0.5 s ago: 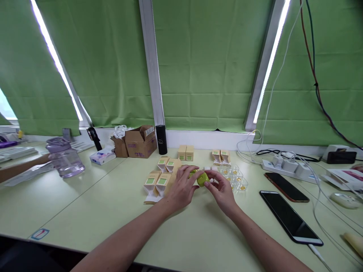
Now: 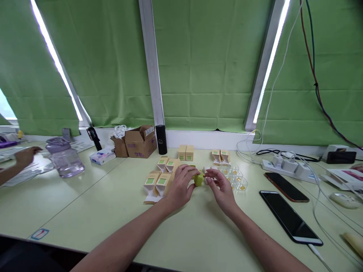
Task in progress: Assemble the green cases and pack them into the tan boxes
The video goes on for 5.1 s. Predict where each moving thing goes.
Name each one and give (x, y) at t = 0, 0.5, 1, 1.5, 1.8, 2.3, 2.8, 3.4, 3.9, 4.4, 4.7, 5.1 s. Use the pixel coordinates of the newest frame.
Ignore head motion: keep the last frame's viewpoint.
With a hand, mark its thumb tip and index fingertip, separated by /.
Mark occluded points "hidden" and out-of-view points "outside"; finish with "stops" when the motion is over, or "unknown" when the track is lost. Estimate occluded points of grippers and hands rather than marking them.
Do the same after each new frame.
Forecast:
green plastic case: (199, 179) (191, 171) (194, 173) (194, 173) (193, 172) (191, 173) (196, 176) (198, 178) (199, 181) (199, 183) stops
left hand: (193, 182)/(201, 175) (194, 178)/(190, 166) (198, 180)/(191, 168) (200, 181)/(192, 168) (198, 179)/(191, 167) (196, 179)/(190, 168) (199, 184)/(194, 171) (200, 186)/(196, 172) (199, 187)/(200, 174) (201, 189)/(202, 176) stops
right hand: (208, 177)/(207, 172) (205, 190)/(197, 183) (204, 192)/(196, 187) (204, 192)/(196, 186) (203, 189)/(194, 183) (207, 179)/(203, 175) (210, 173)/(208, 180) (205, 179)/(208, 175) (207, 182)/(202, 179) (206, 183)/(202, 183) stops

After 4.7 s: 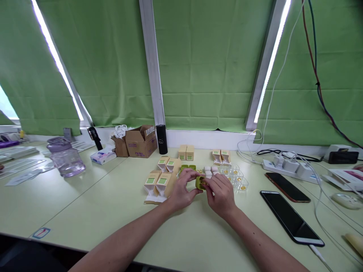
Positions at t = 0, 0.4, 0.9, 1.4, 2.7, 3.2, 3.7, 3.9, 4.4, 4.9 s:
left hand: (202, 190)/(203, 177) (203, 190)/(203, 177) (202, 191)/(203, 178) (199, 185)/(200, 173) (199, 177)/(198, 182) (198, 178)/(198, 181) (199, 176)/(198, 182) (199, 176)/(197, 182) (198, 176)/(197, 181) (197, 176)/(196, 179)
right hand: (206, 183)/(202, 184) (206, 183)/(202, 185) (206, 183)/(200, 185) (207, 185)/(202, 174) stops

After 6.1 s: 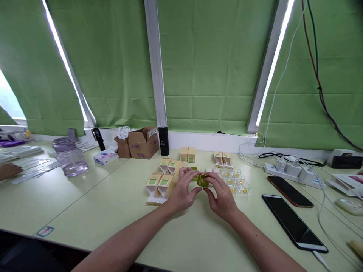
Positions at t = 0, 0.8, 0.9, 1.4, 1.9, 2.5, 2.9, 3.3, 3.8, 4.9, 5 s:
green plastic case: (202, 181) (202, 180) (202, 180) (202, 181) (203, 180) (205, 179) (204, 182) (201, 177) (196, 172) stops
small yellow ring tab: hidden hidden hidden hidden hidden hidden (200, 183) (196, 177) (191, 173) hidden hidden
pale pink rounded insert: hidden hidden hidden hidden hidden hidden hidden hidden (210, 181) (210, 175) (213, 174)
left hand: (201, 187)/(203, 174) (200, 187)/(202, 175) (200, 186)/(202, 175) (201, 186)/(202, 174) (202, 186)/(202, 174) (197, 185)/(201, 173) (200, 189)/(206, 177) (201, 184)/(201, 171) (199, 177)/(195, 167) stops
right hand: (208, 187)/(203, 180) (208, 187)/(198, 181) (208, 187)/(199, 182) (208, 187)/(200, 182) (208, 186)/(199, 181) (209, 179)/(206, 182) (209, 178)/(208, 185) (219, 172)/(214, 178) (218, 180)/(213, 174) (214, 174)/(213, 173) (216, 174)/(213, 175)

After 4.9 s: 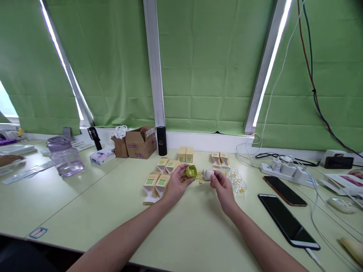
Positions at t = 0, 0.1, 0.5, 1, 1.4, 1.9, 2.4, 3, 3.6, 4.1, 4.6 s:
green plastic case: (192, 172) (192, 172) (193, 173) (193, 174) (194, 175) (198, 179) (198, 181) (199, 182) (200, 181) (199, 180) (197, 177)
pale pink rounded insert: (208, 175) (210, 174) (208, 175) (209, 180) (207, 177) (205, 180) (204, 181) (205, 182) (205, 182) (203, 182) (201, 180)
left hand: (196, 179)/(190, 167) (196, 179)/(190, 167) (197, 181)/(191, 167) (196, 182)/(193, 168) (194, 182)/(194, 169) (196, 188)/(200, 174) (198, 188)/(201, 175) (199, 189)/(201, 177) (199, 189)/(202, 176) (201, 187)/(201, 170) (201, 183)/(200, 170)
right hand: (212, 174)/(210, 173) (214, 174)/(211, 175) (211, 177)/(211, 174) (205, 180)/(207, 177) (207, 179)/(207, 172) (204, 179)/(203, 177) (203, 180)/(200, 180) (204, 179)/(201, 181) (204, 179)/(201, 180) (202, 181)/(200, 181) (201, 184)/(204, 174)

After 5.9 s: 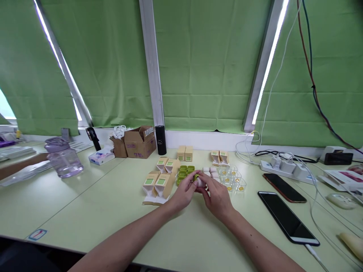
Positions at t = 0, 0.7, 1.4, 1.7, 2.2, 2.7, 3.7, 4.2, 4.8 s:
green plastic case: (196, 178) (195, 177) (195, 180) (195, 180) (198, 176) (198, 176) (202, 178) (199, 177) (191, 169)
small yellow ring tab: hidden hidden hidden hidden hidden hidden (199, 179) (195, 177) (187, 169)
pale pink rounded insert: (200, 182) (198, 181) (198, 181) (198, 181) (198, 181) (201, 178) (207, 179) (201, 176) (196, 173)
left hand: (200, 180)/(202, 170) (200, 179)/(199, 169) (202, 181)/(203, 173) (202, 181)/(202, 172) (201, 180)/(200, 169) (201, 181)/(199, 168) (198, 185)/(202, 170) (198, 183)/(199, 171) (194, 171)/(193, 173)
right hand: (202, 185)/(197, 176) (202, 185)/(194, 175) (201, 185)/(195, 176) (201, 185)/(195, 176) (202, 186)/(198, 172) (202, 184)/(201, 174) (209, 174)/(204, 180) (209, 175)/(204, 182) (228, 184)/(226, 184)

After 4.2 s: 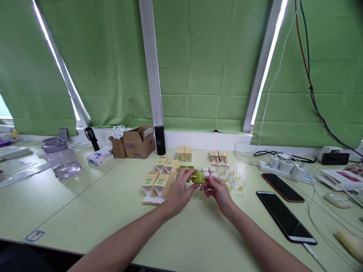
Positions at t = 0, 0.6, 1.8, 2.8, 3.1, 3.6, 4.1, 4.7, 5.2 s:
green plastic case: (198, 177) (190, 169) (187, 169) (187, 168) (188, 169) (190, 173) (192, 175) (196, 177) (196, 178)
small yellow ring tab: (194, 178) (186, 169) (183, 167) (183, 168) (184, 168) (187, 171) (189, 172) (192, 174) (195, 174)
pale pink rounded insert: (201, 176) (195, 173) (192, 171) (192, 171) (192, 172) (195, 175) (197, 178) (199, 181) hidden
clear plastic cover with yellow sticker: hidden hidden (200, 193) (205, 181) (202, 178) (202, 180) (201, 181) (200, 184) (197, 187)
left hand: (197, 183)/(198, 171) (194, 171)/(192, 173) (190, 169)/(189, 175) (189, 169)/(189, 175) (191, 170)/(190, 175) (195, 172)/(194, 176) (198, 175)/(196, 177) stops
right hand: (208, 175)/(204, 182) (227, 184)/(225, 184) (207, 200)/(201, 187) (207, 177)/(208, 174) (202, 181)/(206, 177) (207, 178)/(205, 173) (210, 175)/(204, 174) (200, 185)/(202, 176) (198, 188)/(200, 175)

